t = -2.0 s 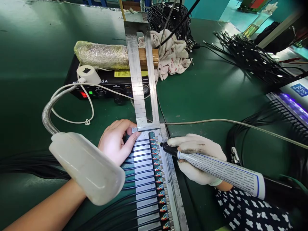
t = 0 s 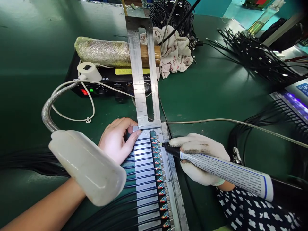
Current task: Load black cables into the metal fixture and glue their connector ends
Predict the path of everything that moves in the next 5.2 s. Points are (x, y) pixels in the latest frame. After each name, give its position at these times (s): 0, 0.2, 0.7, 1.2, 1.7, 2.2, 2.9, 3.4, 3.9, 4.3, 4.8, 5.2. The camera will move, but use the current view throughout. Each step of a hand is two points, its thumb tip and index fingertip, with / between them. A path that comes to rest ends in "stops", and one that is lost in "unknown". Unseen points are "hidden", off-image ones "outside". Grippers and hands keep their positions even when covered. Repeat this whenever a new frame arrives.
glue dispenser syringe with white printed wrap: (221, 169) (219, 166) (222, 171) (233, 181) (223, 177) (224, 179) (226, 183) (227, 183) (241, 196) (228, 187) (230, 190) (232, 193)
right hand: (181, 160)/(181, 156) (179, 157)/(180, 154) (181, 161)/(181, 158) (185, 166)/(187, 164) (183, 164)/(183, 162) (183, 165)/(182, 164) (184, 168)/(184, 170) (184, 169)/(183, 170) (189, 176)/(190, 174) (184, 173)/(185, 170) (185, 174)/(185, 175) (186, 175)/(186, 177)

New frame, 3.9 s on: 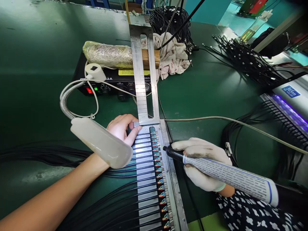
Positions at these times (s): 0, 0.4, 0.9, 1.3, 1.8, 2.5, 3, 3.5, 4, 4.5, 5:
glue dispenser syringe with white printed wrap: (225, 173) (216, 168) (217, 171) (218, 172) (218, 173) (231, 183) (220, 178) (221, 179) (223, 181) (222, 180) (221, 176)
right hand: (184, 162)/(184, 159) (180, 161)/(180, 157) (180, 162)/(180, 162) (181, 162)/(181, 162) (181, 162)/(181, 162) (188, 168)/(186, 166) (182, 167)/(182, 166) (182, 167)/(182, 168) (183, 170)/(183, 170) (182, 170)/(182, 170) (182, 168)/(182, 164)

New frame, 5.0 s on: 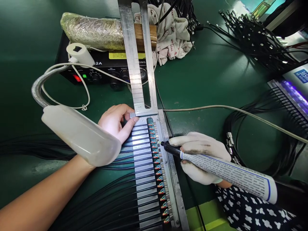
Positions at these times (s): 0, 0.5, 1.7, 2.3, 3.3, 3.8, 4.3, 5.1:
glue dispenser syringe with white printed wrap: (223, 169) (238, 186) (229, 184) (229, 182) (228, 183) (229, 184) (231, 193) (232, 193)
right hand: (181, 160)/(180, 156) (189, 167)/(188, 165) (185, 168)/(184, 171) (185, 167)/(184, 169) (186, 167)/(184, 169) (188, 170)/(186, 171) (188, 175)/(186, 175) (188, 175)/(187, 177)

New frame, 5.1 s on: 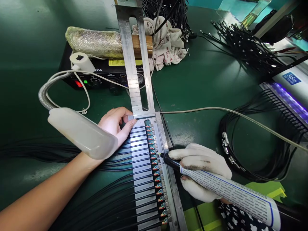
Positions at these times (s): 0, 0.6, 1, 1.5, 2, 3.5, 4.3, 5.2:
glue dispenser syringe with white printed wrap: (224, 188) (225, 189) (225, 189) (228, 193) (229, 193) (227, 190) (228, 197) (231, 202)
right hand: (183, 173)/(182, 175) (185, 173)/(185, 179) (183, 175)/(183, 177) (185, 175)/(184, 180) (184, 176)/(184, 179) (184, 173)/(184, 178) (185, 180)/(183, 179) (185, 184)/(185, 186)

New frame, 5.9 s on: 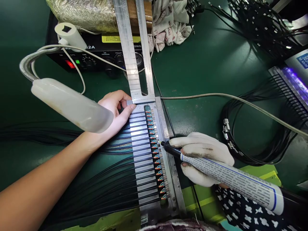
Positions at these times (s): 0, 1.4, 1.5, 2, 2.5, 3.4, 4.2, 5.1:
glue dispenser syringe with white printed wrap: (225, 175) (232, 193) (245, 202) (229, 192) (231, 196) (229, 192) (232, 195) (233, 196)
left hand: (134, 106)/(131, 105) (135, 106)/(131, 105) (135, 106)/(131, 105) (134, 106)/(131, 105) (135, 106)/(131, 105) (144, 188)/(149, 156) (154, 197)/(152, 162) (155, 196)/(152, 161)
right hand: (182, 161)/(181, 161) (187, 169)/(185, 172) (192, 174)/(191, 178) (185, 169)/(182, 172) (186, 171)/(183, 175) (184, 171)/(182, 171) (185, 174)/(184, 175) (186, 174)/(184, 175)

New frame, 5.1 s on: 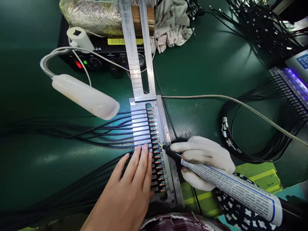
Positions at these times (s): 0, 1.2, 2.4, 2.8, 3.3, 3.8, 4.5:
glue dispenser syringe with white printed wrap: (226, 183) (227, 193) (227, 193) (226, 188) (234, 205) (229, 199) (232, 203)
left hand: (155, 187)/(153, 156) (150, 190)/(153, 159) (150, 191)/(154, 159) (150, 191)/(155, 159) (151, 196)/(154, 164) (152, 197)/(155, 165) (152, 198)/(154, 164)
right hand: (184, 165)/(182, 165) (184, 171)/(181, 171) (184, 173)/(182, 173) (184, 169)/(182, 168) (188, 180)/(186, 182) (185, 177)/(184, 177) (187, 179)/(185, 182)

